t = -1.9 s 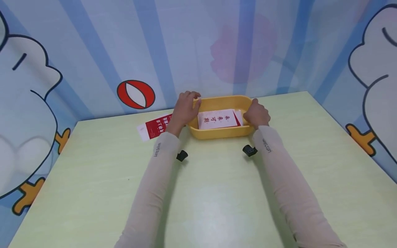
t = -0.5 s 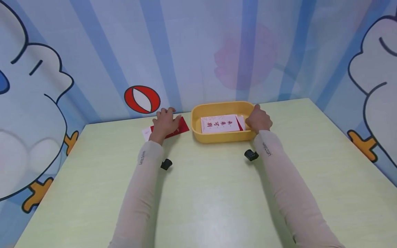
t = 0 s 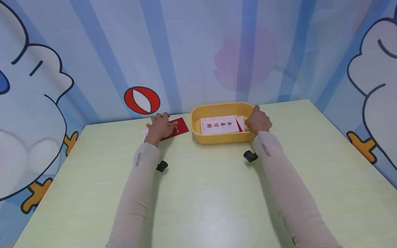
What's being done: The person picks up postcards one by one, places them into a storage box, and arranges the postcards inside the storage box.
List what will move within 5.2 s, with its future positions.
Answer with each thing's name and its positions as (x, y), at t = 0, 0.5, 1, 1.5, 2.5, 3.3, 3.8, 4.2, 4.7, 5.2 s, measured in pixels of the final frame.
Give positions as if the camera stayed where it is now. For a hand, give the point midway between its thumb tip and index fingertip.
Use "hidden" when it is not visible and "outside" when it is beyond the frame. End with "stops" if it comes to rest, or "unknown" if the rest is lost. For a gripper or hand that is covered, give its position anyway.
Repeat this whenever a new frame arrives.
left hand: (174, 121) (172, 126) (169, 127) (170, 127) (169, 126) (167, 126) (165, 122) stops

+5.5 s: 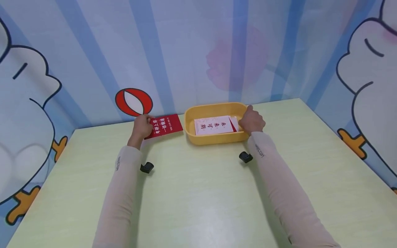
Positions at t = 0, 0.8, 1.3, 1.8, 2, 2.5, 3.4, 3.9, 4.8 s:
red postcard with white text: (163, 126) (165, 123) (165, 121) (163, 120) (163, 119) (171, 119) (184, 117) (194, 118) (204, 116)
left hand: (156, 120) (159, 118) (157, 116) (154, 116) (156, 115) (164, 114) (176, 112) (185, 113) (193, 111)

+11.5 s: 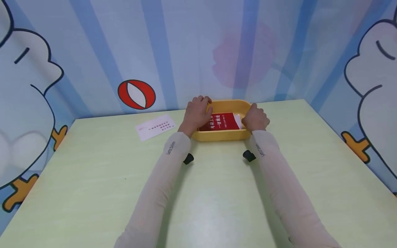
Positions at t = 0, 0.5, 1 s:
left hand: (210, 107) (202, 104) (194, 104)

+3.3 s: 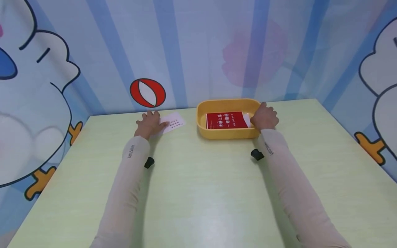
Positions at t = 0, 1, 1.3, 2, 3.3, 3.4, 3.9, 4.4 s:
white postcard with small red text: (166, 124) (166, 124) (167, 125) (165, 124) (163, 122) (164, 121) (165, 117) (169, 113)
left hand: (165, 121) (166, 124) (165, 122) (165, 123) (160, 117) (159, 117) (157, 114) (162, 110)

